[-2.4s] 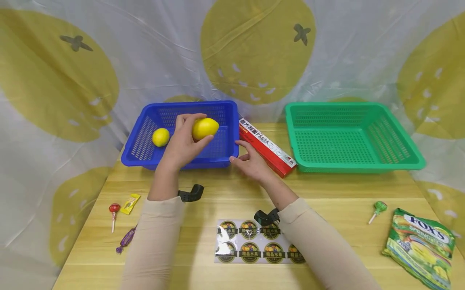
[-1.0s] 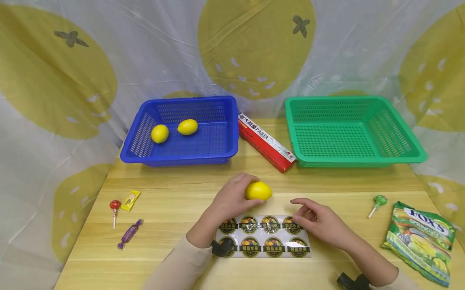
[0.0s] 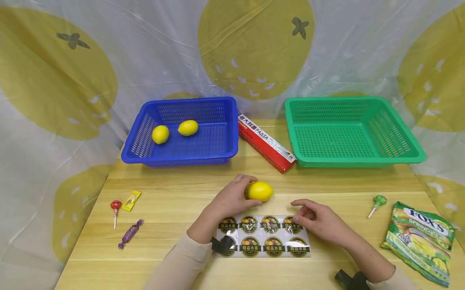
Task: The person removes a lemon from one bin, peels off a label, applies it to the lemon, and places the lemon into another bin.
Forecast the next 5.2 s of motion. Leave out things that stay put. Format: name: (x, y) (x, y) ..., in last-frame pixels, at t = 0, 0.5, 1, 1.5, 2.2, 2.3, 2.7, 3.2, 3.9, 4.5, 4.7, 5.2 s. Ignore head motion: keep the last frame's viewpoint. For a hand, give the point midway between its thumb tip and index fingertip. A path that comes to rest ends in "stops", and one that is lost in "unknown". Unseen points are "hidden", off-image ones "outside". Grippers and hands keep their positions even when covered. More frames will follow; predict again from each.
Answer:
round black and gold sticker: (292, 225) (292, 225) (292, 225) (287, 224) (286, 225) (286, 226) (290, 221) (289, 220) (277, 205) (265, 196) (262, 194) (261, 192)
left hand: (255, 193) (242, 195) (243, 226) (248, 232) (249, 231) (249, 231) (249, 231) (257, 228) (266, 216) (261, 211) (259, 210) (256, 207)
right hand: (287, 213) (286, 212) (280, 225) (280, 224) (283, 224) (284, 223) (289, 220) (282, 213) (279, 204) (262, 189) (257, 187) (254, 184)

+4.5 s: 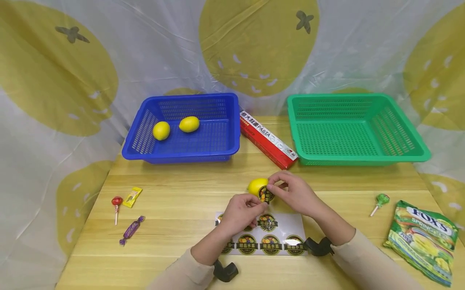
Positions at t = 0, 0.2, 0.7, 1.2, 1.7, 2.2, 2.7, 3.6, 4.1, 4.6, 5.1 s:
yellow lemon: (259, 188) (259, 188) (259, 188) (259, 188) (259, 189) (259, 189) (258, 178) (266, 169) (263, 173) (250, 176) (253, 176)
round black and gold sticker: (267, 194) (264, 192) (262, 190) (261, 190) (259, 191) (259, 191) (258, 178) (265, 174) (263, 175) (252, 182) (253, 179)
left hand: (262, 209) (260, 208) (258, 205) (256, 204) (255, 206) (253, 205) (247, 179) (255, 168) (254, 169) (250, 170) (239, 171)
right hand: (264, 188) (259, 185) (256, 182) (254, 183) (253, 184) (254, 182) (259, 170) (259, 160) (262, 159) (252, 167) (252, 166)

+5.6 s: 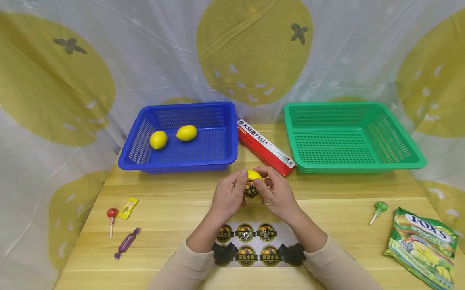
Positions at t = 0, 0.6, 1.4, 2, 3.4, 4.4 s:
yellow lemon: (252, 184) (260, 176) (259, 184) (260, 188) (313, 148) (319, 150)
round black and gold sticker: (251, 189) (262, 176) (259, 184) (256, 188) (315, 147) (323, 148)
left hand: (245, 179) (252, 178) (258, 185) (257, 189) (307, 146) (315, 149)
right hand: (248, 175) (261, 167) (262, 175) (327, 169) (350, 159) (350, 160)

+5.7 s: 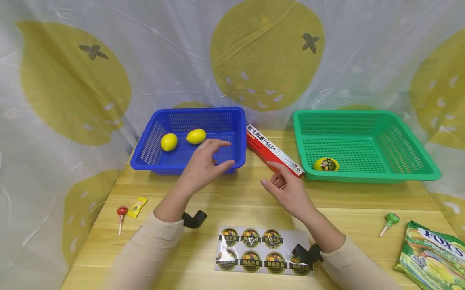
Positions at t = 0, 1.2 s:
left hand: (228, 154) (194, 130)
right hand: (259, 174) (229, 152)

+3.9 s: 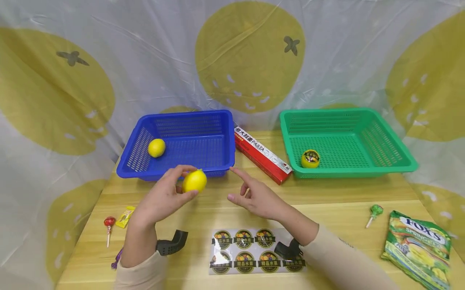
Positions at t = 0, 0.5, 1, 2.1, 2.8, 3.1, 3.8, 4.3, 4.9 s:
yellow lemon: (194, 182) (237, 206) (255, 201) (260, 200) stops
round black and gold sticker: (264, 238) (264, 238) (264, 238) (264, 238) (265, 236) (265, 237) (269, 233) (267, 227) (263, 208)
left hand: (192, 182) (234, 203) (252, 197) (242, 214) (241, 237) (241, 237) (241, 237) (252, 226) (249, 212)
right hand: (224, 183) (263, 215) (262, 237) (260, 239) (261, 237) (263, 238) (270, 232) (264, 224) (266, 209)

